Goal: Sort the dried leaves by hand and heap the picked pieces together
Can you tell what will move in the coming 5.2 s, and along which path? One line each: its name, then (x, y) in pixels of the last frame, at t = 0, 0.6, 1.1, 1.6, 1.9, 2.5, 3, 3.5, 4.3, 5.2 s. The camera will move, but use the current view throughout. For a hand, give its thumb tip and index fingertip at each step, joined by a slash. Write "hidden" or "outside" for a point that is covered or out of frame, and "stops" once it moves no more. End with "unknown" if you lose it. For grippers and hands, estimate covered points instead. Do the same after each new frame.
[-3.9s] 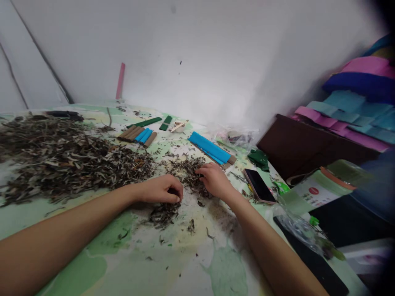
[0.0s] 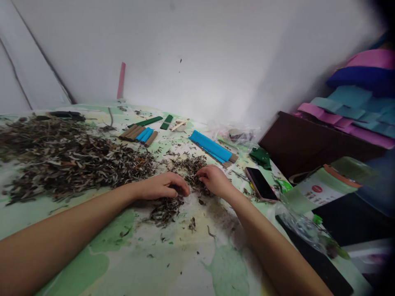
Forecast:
small dried leaf sprig: hidden hidden (196, 172) (186, 176) (186, 177) (182, 182) (183, 191) hidden hidden hidden
small dried leaf sprig: hidden hidden hidden hidden hidden hidden hidden (190, 173) (181, 183) hidden
left hand: (179, 195)/(190, 196) (183, 183)/(188, 186) (186, 178)/(188, 177) (187, 178)/(186, 179) (187, 178)/(185, 181) (185, 183)/(177, 191) (186, 193)/(181, 201) (186, 179)/(187, 176) (177, 186)/(176, 191) (188, 223)/(196, 226)
right hand: (202, 178)/(196, 178) (195, 178)/(190, 176) (198, 173)/(196, 175) (188, 178)/(187, 182) (188, 178)/(189, 184) (195, 174)/(194, 175) (194, 179)/(191, 177) (194, 173)/(191, 174) (185, 185)/(180, 190) (204, 160)/(200, 158)

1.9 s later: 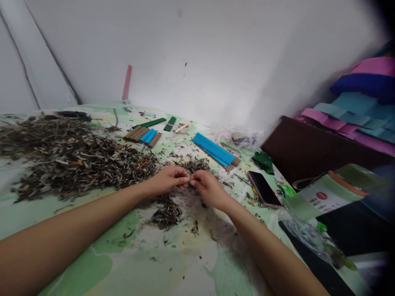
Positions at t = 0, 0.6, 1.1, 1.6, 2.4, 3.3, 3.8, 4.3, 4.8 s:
small dried leaf sprig: (190, 180) (186, 185) (186, 194) hidden hidden hidden hidden hidden hidden
small dried leaf sprig: hidden hidden hidden (193, 175) (184, 185) hidden hidden hidden hidden
left hand: (191, 181)/(188, 184) (189, 185)/(181, 193) (190, 196)/(184, 204) (190, 182)/(191, 178) (181, 189)/(180, 193) (192, 227)/(200, 230) (191, 208)/(193, 212) (190, 188)/(186, 194) (186, 182)/(182, 189)
right hand: (191, 181)/(192, 187) (199, 177)/(197, 177) (197, 182)/(194, 180) (198, 176)/(195, 176) (188, 188)/(184, 193) (207, 163)/(203, 161) (198, 162)/(196, 162) (203, 173)/(199, 171) (198, 175)/(192, 170)

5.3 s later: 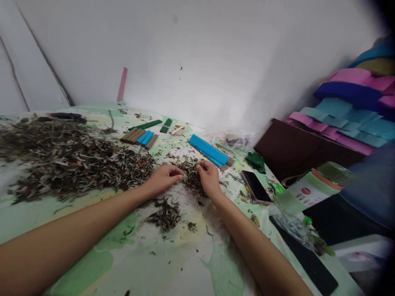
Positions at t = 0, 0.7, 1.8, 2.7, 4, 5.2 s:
small dried leaf sprig: (196, 167) (184, 174) (185, 173) (184, 175) (183, 174) (182, 202)
left hand: (184, 177)/(183, 177) (183, 175)/(182, 179) (182, 170)/(179, 176) (183, 175)/(182, 178) (182, 173)/(179, 176) (184, 201)/(183, 209)
right hand: (198, 166)/(195, 166) (186, 175)/(183, 176) (190, 175)/(190, 178) (185, 178)/(183, 181) (188, 176)/(186, 178) (199, 174)/(196, 172)

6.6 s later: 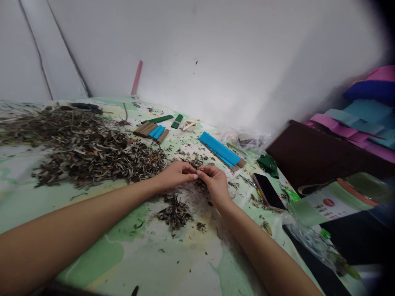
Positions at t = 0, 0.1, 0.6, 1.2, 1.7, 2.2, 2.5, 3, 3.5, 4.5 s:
left hand: (197, 178)/(198, 178) (195, 179)/(196, 179) (191, 174)/(193, 172) (196, 174)/(192, 180) (196, 173)/(194, 176) (193, 169)/(191, 173) (193, 170)/(191, 173) (195, 174)/(194, 177) (194, 175)/(192, 179) (193, 178)/(195, 179)
right hand: (198, 171)/(198, 170) (200, 171)/(199, 170) (205, 167)/(203, 168) (198, 171)/(197, 171) (197, 174)/(196, 179) (196, 176)/(193, 179) (197, 175)/(194, 178) (198, 173)/(196, 175) (199, 174)/(195, 174) (198, 173)/(196, 177)

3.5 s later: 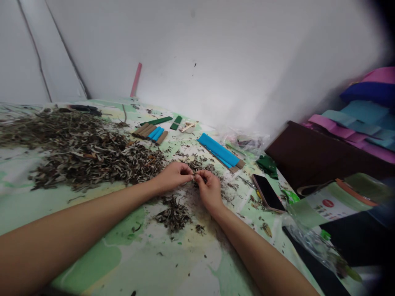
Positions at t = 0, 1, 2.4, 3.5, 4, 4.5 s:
left hand: (193, 177)/(191, 180) (192, 180)/(193, 181) (188, 182)/(193, 184) (193, 184)/(192, 187) (191, 198)/(183, 204) (193, 196)/(193, 201)
right hand: (197, 175)/(194, 175) (197, 174)/(195, 178) (221, 170)/(216, 168) (194, 187)/(195, 181) (216, 170)/(211, 168) (214, 172)/(209, 171)

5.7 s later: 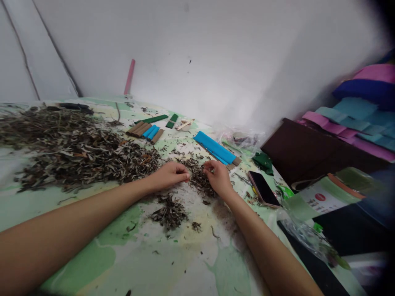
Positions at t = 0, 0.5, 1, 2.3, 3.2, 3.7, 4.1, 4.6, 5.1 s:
small dried leaf sprig: (204, 169) (193, 169) (191, 172) (189, 172) (190, 175) (189, 177) (185, 183) hidden hidden
left hand: (191, 177)/(187, 183) (190, 173)/(192, 169) (189, 176)/(191, 177) (187, 170)/(188, 172) (188, 175)/(189, 178) (187, 177)/(187, 179) (185, 184)/(181, 189) (187, 178)/(184, 182) (187, 176)/(186, 180)
right hand: (206, 170)/(203, 166) (196, 171)/(194, 172) (195, 171)/(191, 171) (192, 175)/(189, 176) (193, 176)/(191, 181) (189, 176)/(191, 182) (187, 186)/(185, 188) (188, 189)/(185, 192) (193, 186)/(187, 188)

